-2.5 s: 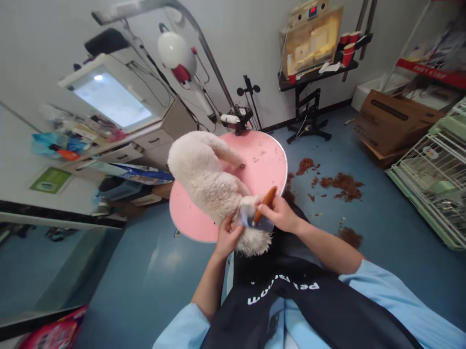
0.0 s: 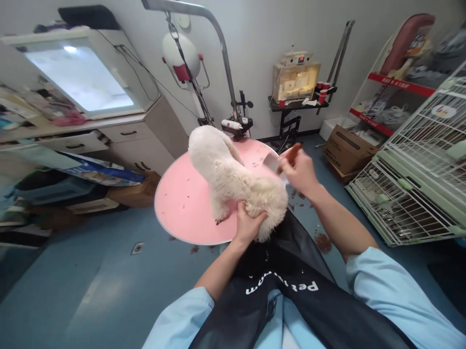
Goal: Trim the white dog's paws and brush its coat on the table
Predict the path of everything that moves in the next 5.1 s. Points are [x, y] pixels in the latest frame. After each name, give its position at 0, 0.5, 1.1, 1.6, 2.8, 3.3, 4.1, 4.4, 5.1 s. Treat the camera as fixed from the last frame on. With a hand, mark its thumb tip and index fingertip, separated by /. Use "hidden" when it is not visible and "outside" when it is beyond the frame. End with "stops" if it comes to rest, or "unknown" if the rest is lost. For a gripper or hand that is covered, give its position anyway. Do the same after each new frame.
slicker brush with orange handle: [281, 163] [280, 197] [282, 213] [311, 199] [312, 200] [314, 213] [283, 201] [294, 194] [310, 201]
left hand: [266, 213]/[250, 206] [251, 198]/[255, 206] [265, 200]/[263, 210] [267, 200]/[264, 207] [273, 202]/[268, 200] [266, 194]/[264, 195] [268, 189]/[268, 196] [268, 191]/[270, 197] [274, 193]/[272, 196]
right hand: [277, 169]/[279, 168] [285, 185]/[287, 185] [299, 194]/[303, 196] [309, 196]/[312, 198] [314, 194]/[319, 196] [318, 204]/[322, 208] [295, 191]/[304, 190] [301, 191]/[309, 192] [311, 195]/[317, 198]

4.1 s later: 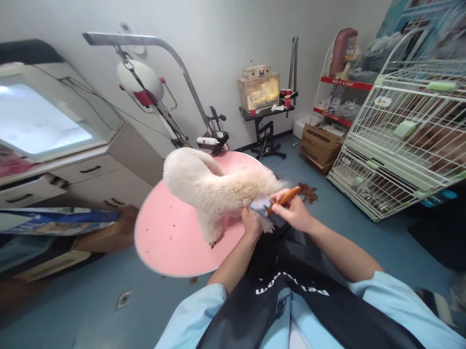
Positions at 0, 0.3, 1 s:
slicker brush with orange handle: [272, 207] [281, 198] [297, 201]
right hand: [281, 195]/[289, 192] [287, 193]/[294, 192] [296, 196]/[302, 196]

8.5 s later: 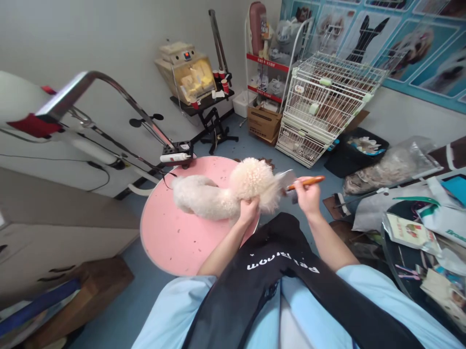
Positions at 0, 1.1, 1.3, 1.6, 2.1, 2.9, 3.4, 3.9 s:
slicker brush with orange handle: [294, 185] [315, 197] [279, 208] [280, 203] [283, 201] [271, 226] [284, 159] [278, 157]
fluffy white dog: [224, 198] [224, 198] [224, 198] [225, 198] [224, 197] [231, 200] [214, 195] [210, 195]
right hand: [290, 185]/[296, 187] [307, 189]/[306, 192] [275, 196]/[280, 201] [274, 192]/[278, 200] [277, 190]/[280, 196] [265, 211]/[269, 218] [273, 159]/[277, 162] [269, 162]/[271, 165]

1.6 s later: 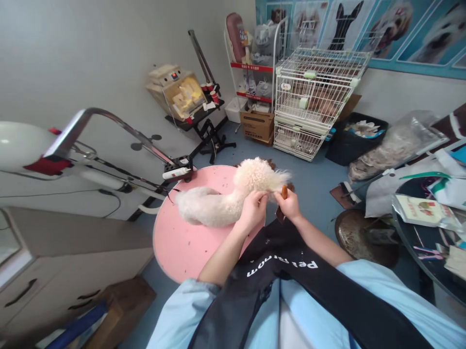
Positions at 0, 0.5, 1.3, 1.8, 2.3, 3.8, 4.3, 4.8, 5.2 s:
slicker brush with orange handle: [282, 202] [285, 199] [277, 226] [278, 158] [272, 157] [265, 191] [271, 183] [289, 172] [266, 191]
fluffy white dog: [227, 206] [226, 204] [233, 207] [217, 204] stops
left hand: [267, 199]/[271, 197] [260, 187]/[260, 193] [262, 177]/[262, 177] [240, 179]/[242, 181] [237, 182]/[238, 183] [250, 183]/[250, 184] [259, 190]/[258, 187] [254, 188]/[255, 185] [257, 186]/[257, 185]
right hand: [275, 192]/[279, 199] [278, 189]/[281, 195] [269, 211]/[274, 218] [267, 160]/[272, 161] [264, 163]/[267, 165] [269, 183]/[271, 185] [273, 182]/[275, 182] [279, 177]/[281, 179] [273, 180]/[275, 182]

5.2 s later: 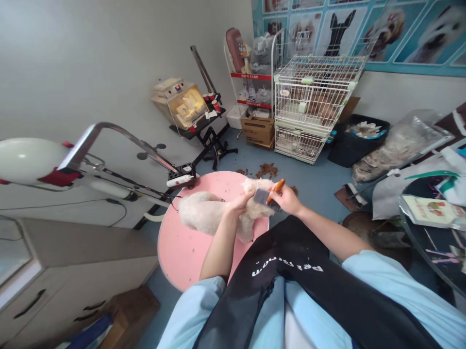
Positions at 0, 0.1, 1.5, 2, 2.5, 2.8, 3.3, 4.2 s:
slicker brush with orange handle: [269, 196] [275, 185] [285, 185] [274, 197] [275, 196] [273, 202] [288, 181] [274, 193]
right hand: [275, 185]/[277, 187] [277, 183]/[280, 184] [284, 184]/[287, 184] [279, 186]/[282, 186] [280, 187]/[281, 187] [278, 188]/[280, 188] [284, 183]/[287, 183] [273, 188]/[274, 188]

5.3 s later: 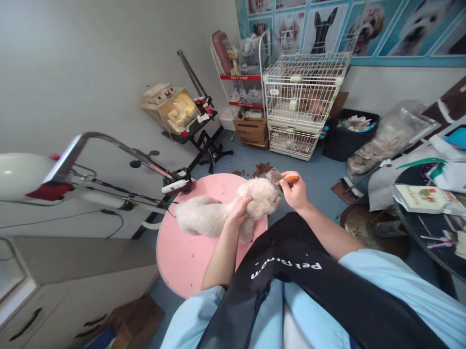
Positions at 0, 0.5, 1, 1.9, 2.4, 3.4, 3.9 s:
slicker brush with orange handle: [280, 180] [274, 181] [270, 193] [269, 185] [267, 196] [299, 184] [270, 221]
right hand: [275, 184]/[277, 184] [273, 185]/[275, 185] [273, 185]/[275, 185] [269, 185]/[271, 186] [266, 191]/[268, 190] [300, 182]/[302, 185] [282, 236]/[273, 237]

